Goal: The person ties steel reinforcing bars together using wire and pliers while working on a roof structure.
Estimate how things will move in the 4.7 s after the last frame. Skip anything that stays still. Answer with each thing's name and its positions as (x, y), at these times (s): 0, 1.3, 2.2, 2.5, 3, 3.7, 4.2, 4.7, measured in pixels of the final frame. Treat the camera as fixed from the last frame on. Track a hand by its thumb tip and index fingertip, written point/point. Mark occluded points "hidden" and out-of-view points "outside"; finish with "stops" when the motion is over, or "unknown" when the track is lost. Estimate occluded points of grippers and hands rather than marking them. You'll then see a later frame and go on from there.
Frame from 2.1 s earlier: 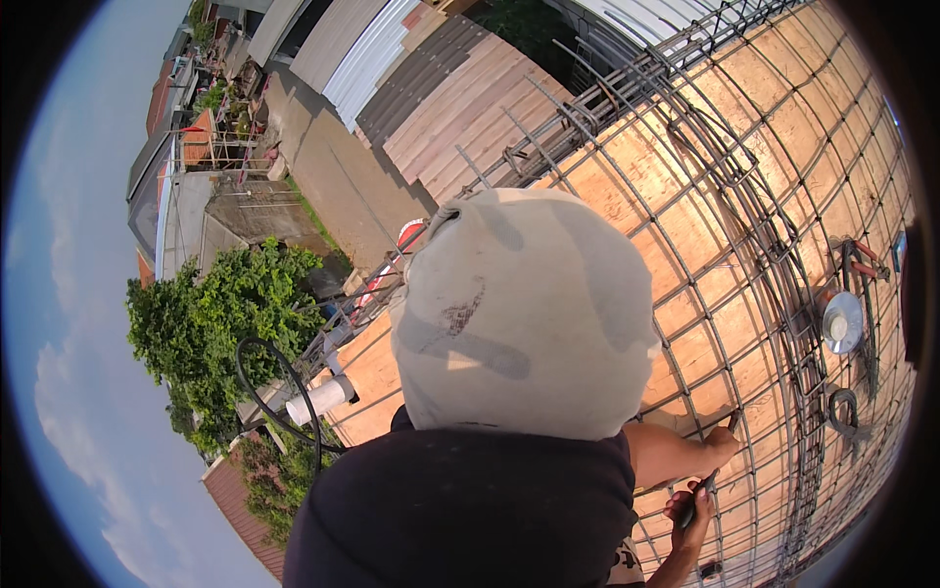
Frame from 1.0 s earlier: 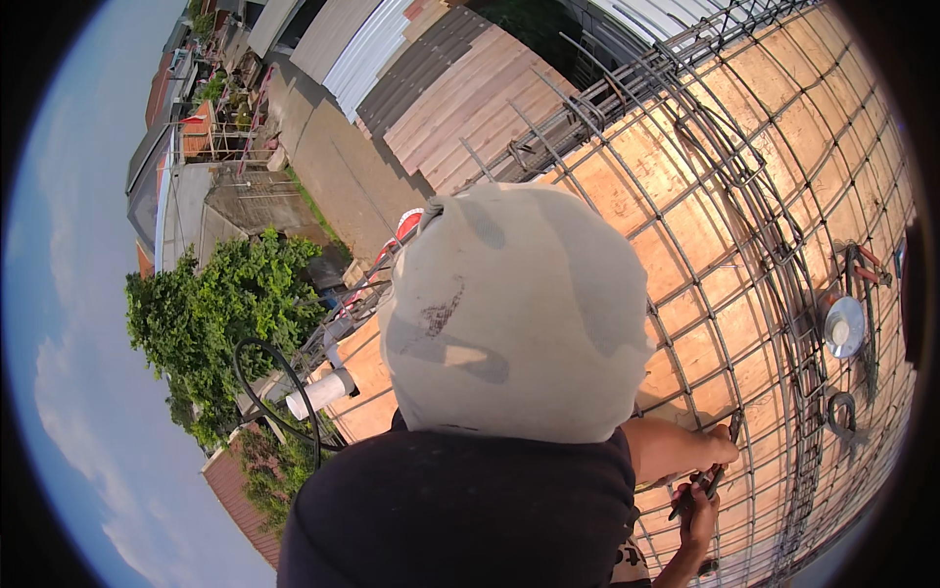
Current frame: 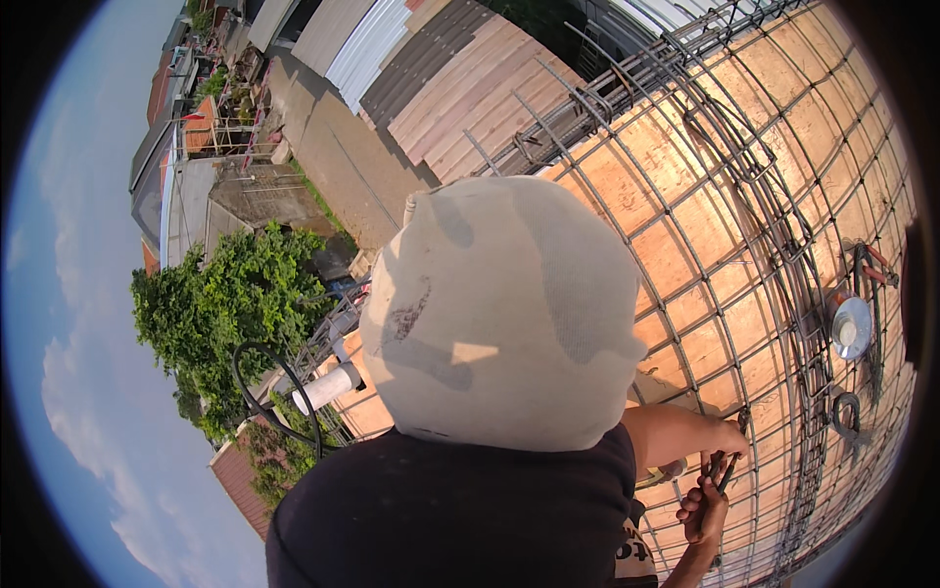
left hand: (739, 451)/(733, 449) (739, 446)/(737, 448) (749, 448)/(739, 441) (746, 450)/(735, 438) (734, 444)/(732, 434) (757, 439)/(743, 445) (754, 433)/(745, 439) (758, 421)/(745, 435)
right hand: (710, 477)/(705, 481) (720, 478)/(699, 459) (707, 483)/(707, 479) (705, 492)/(711, 489) (706, 481)/(701, 478) (700, 490)/(715, 489) (699, 489)/(703, 482) (710, 503)/(748, 479)

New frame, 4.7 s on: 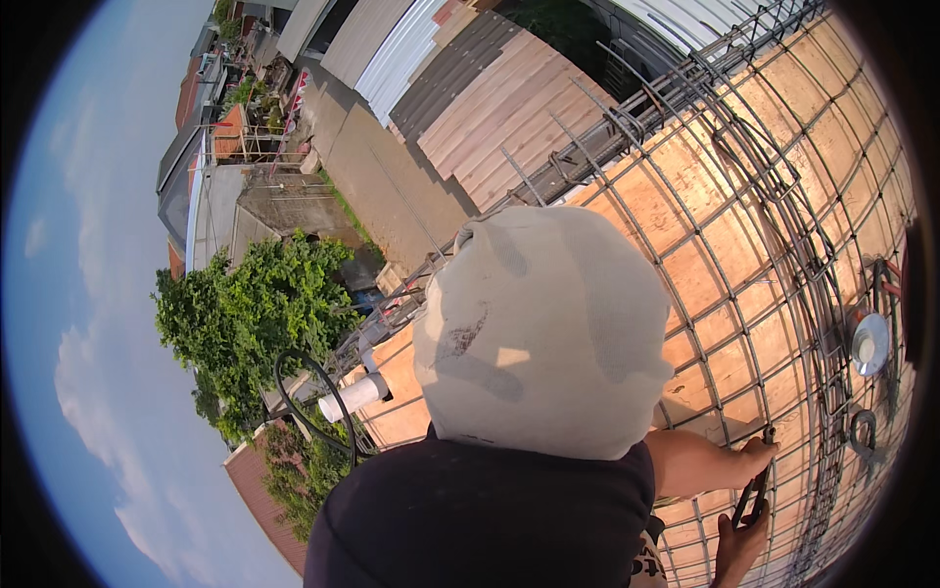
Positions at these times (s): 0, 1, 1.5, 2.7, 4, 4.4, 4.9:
black-handled pliers: (756, 482) (756, 487) (758, 473) (746, 419) (735, 424) stops
short piece of tie wire: hidden hidden hidden (796, 361) (786, 447) stops
left hand: (779, 440)/(766, 454) (794, 435)/(782, 447) (781, 428)/(777, 437) (842, 319)/(841, 322) (789, 433)/(787, 431) (780, 422)/(776, 420) (784, 426)/(782, 426)
right hand: (728, 521)/(766, 498) (737, 490)/(750, 485) (742, 491)/(737, 500) (731, 439)/(731, 435) (780, 462)/(770, 459) (778, 464)/(772, 463) (771, 465)/(762, 462)

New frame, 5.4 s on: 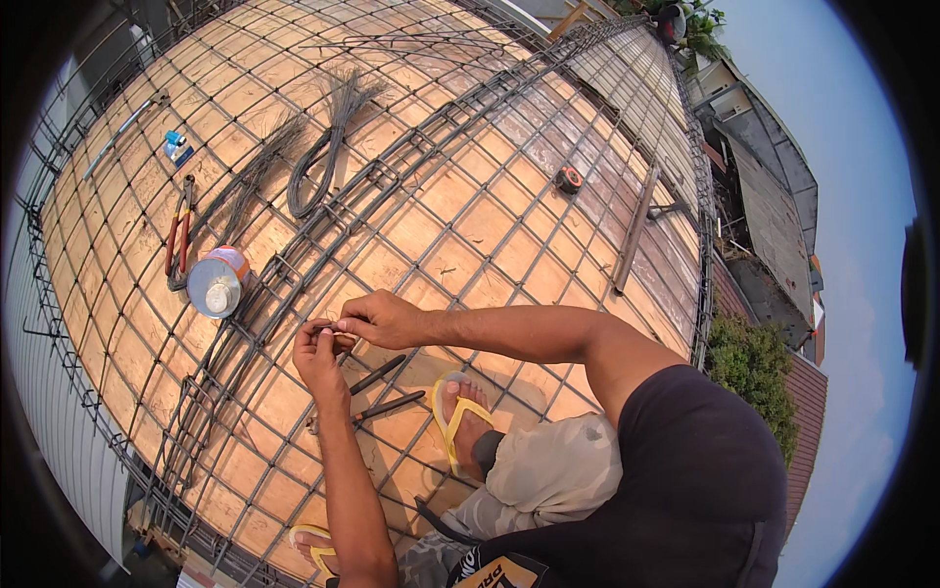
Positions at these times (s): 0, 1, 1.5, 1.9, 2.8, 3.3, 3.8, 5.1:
short piece of tie wire: (335, 328) (225, 293) (348, 269) (341, 203) (140, 180) (130, 261) (352, 232) (393, 308)
left hand: (325, 328)/(326, 321) (217, 301)/(218, 294) (339, 284)/(338, 277) (330, 210)/(336, 197) (110, 184)/(121, 178) (95, 281)/(115, 275) (334, 235)/(348, 250) (370, 313)/(376, 310)
right hand: (343, 328)/(351, 330) (236, 280)/(237, 272) (374, 280)/(375, 277) (381, 218)/(390, 212) (176, 172)/(172, 182) (176, 266)/(175, 280) (370, 238)/(366, 231) (412, 313)/(414, 304)

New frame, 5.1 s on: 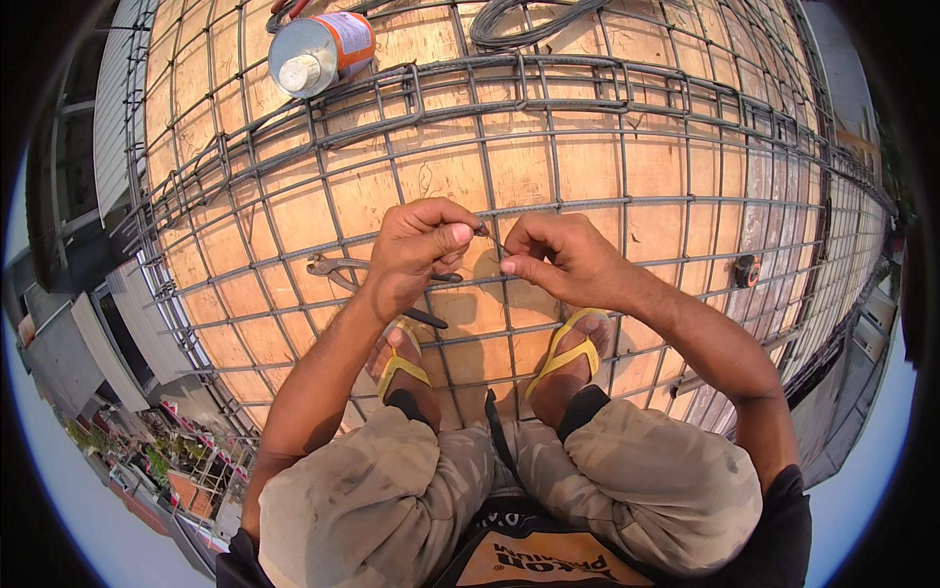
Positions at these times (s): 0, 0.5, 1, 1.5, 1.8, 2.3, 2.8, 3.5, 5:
short piece of tie wire: (493, 243) (496, 279) (465, 185) (452, 230) (477, 220) (492, 226) (475, 260) (490, 231) (534, 303)
left hand: (464, 226)/(474, 225) (481, 294)/(492, 307) (436, 188)/(449, 187) (418, 193)/(439, 213) (439, 215)/(446, 239) (487, 249)/(481, 261) (461, 234)/(456, 241) (470, 235)/(465, 243) outside
right hand: (508, 267)/(519, 257) (509, 246)/(524, 230) (494, 208)/(496, 225) (474, 270)/(484, 253) (505, 223)/(515, 210) (521, 219)/(538, 209) (500, 298)/(515, 288) (509, 250)/(522, 243) (547, 296)/(546, 288)

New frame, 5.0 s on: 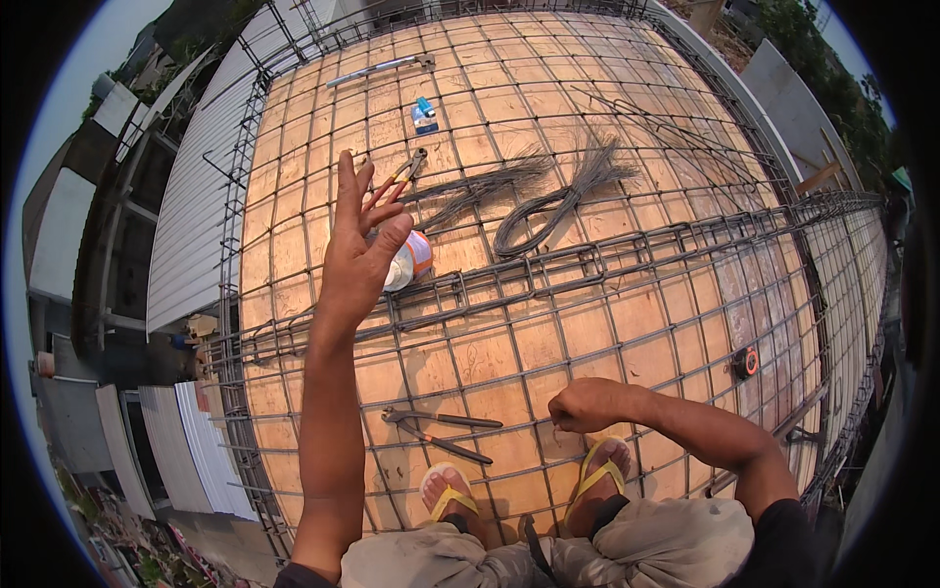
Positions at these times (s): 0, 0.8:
short piece of tie wire: (555, 434) (533, 413)
left hand: (411, 225)/(369, 181) (524, 416)/(525, 428)
right hand: (564, 426)/(563, 422) (542, 410)/(543, 409)

